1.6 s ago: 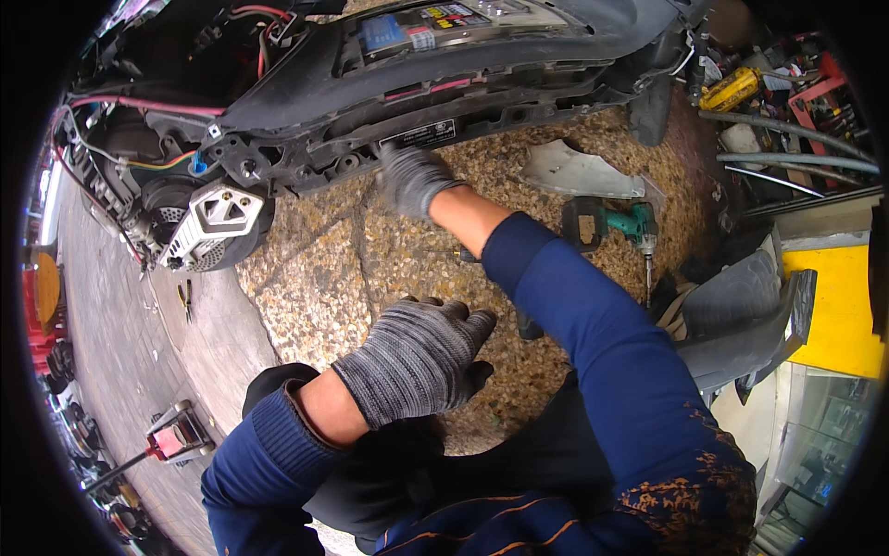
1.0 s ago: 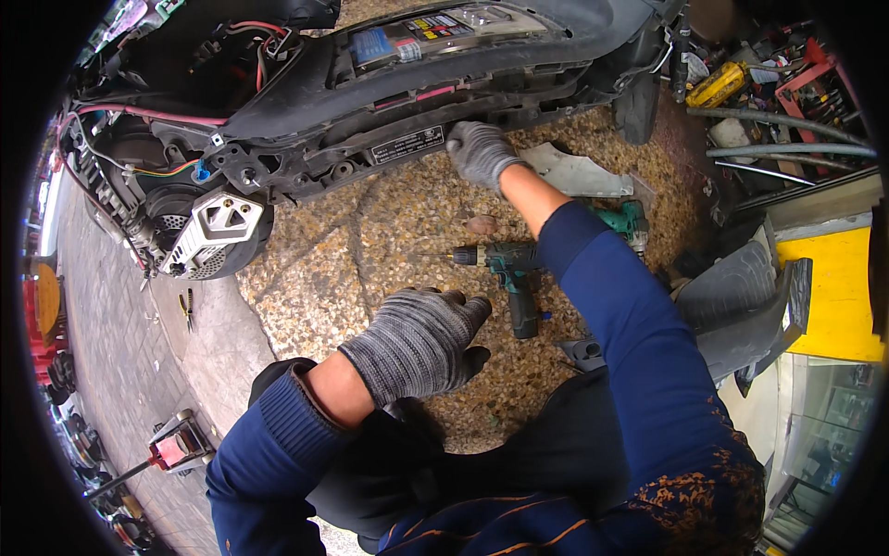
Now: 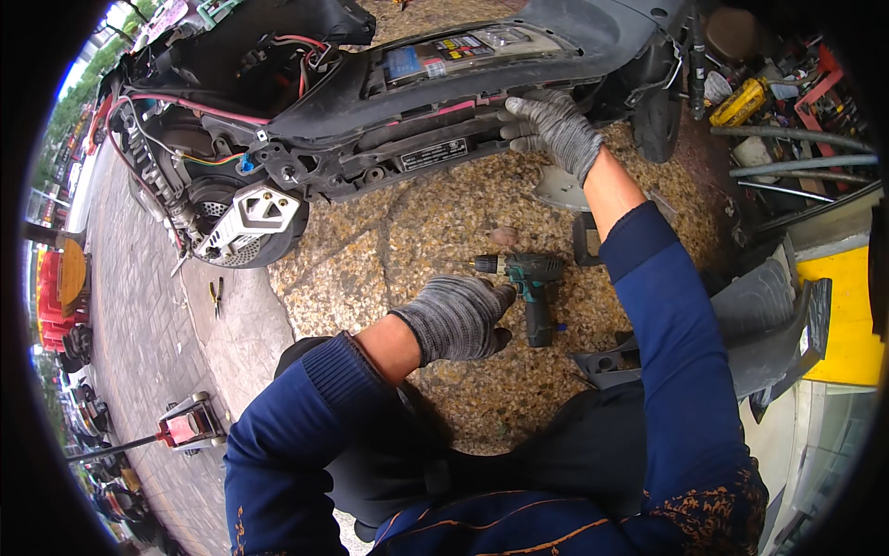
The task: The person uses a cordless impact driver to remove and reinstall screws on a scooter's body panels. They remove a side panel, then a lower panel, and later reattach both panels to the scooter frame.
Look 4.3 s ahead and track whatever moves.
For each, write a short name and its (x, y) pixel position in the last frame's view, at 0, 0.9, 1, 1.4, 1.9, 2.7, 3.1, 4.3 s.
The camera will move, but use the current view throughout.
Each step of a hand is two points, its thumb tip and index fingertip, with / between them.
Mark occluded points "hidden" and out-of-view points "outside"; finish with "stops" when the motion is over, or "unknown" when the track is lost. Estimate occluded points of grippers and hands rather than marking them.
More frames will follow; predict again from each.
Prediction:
left hand: (501, 337)/(496, 303) (503, 335)/(499, 305) (505, 338)/(500, 307) (502, 338)/(500, 306) (493, 332)/(494, 298) (505, 329)/(500, 299) (517, 332)/(516, 300) (514, 329)/(511, 295)
right hand: (508, 100)/(505, 101) (504, 124)/(504, 127) (482, 156)/(487, 148) (444, 203)/(470, 160) (421, 229)/(428, 193) (459, 211)/(465, 188) (487, 214)/(493, 195) (549, 159)/(565, 137)

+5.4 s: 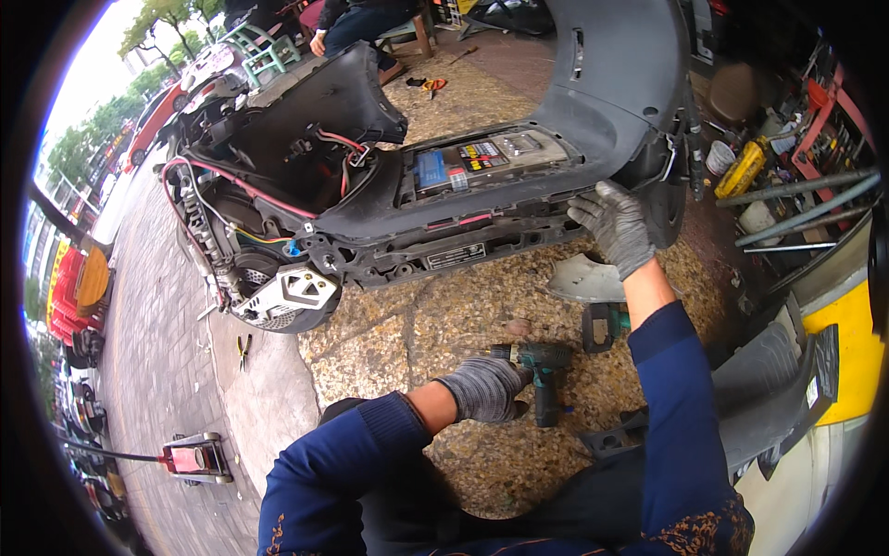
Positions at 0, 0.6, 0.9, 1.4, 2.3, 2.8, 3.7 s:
teal and black cordless drill driver: (545, 367) (545, 367) (544, 362) (548, 362) (833, 369) (618, 377) (232, 335)
left hand: (520, 409)/(519, 383) (525, 412)/(527, 384) (532, 429)/(544, 393) (521, 422)/(525, 394) (200, 482)/(202, 472) outside unknown
right hand: (600, 186)/(595, 183) (537, 300)/(543, 304) (549, 406)/(560, 404) (545, 381)/(551, 388) unknown

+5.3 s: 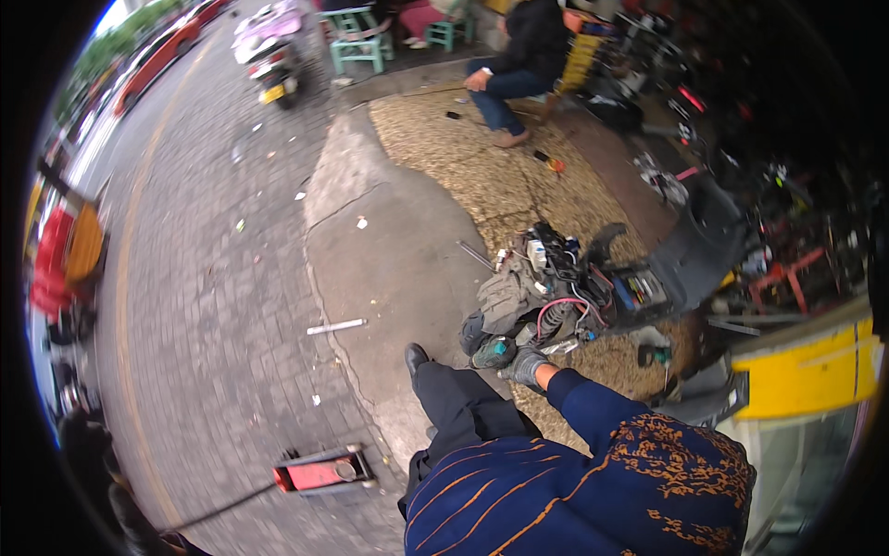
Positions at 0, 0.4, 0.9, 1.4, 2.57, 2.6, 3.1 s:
teal and black cordless drill driver: (496, 354) (461, 295) (502, 229) (514, 243) (541, 197) (541, 194) (529, 161)
black scooter handlebar with display: (711, 146) (711, 146) (711, 146) (711, 146) (731, 147) (731, 147) (739, 159)
left hand: (111, 451)/(81, 387) (272, 122)/(270, 101) (385, 92)/(385, 96) (495, 69)/(500, 75) (644, 159)/(648, 162) (643, 159)/(647, 162) (660, 134)/(664, 139)
right hand: (498, 376)/(498, 360) (465, 308)/(472, 305) (496, 236)/(502, 237) (495, 241)/(506, 246) (532, 189)/(548, 195) (530, 184)/(546, 190) (522, 150)/(535, 159)

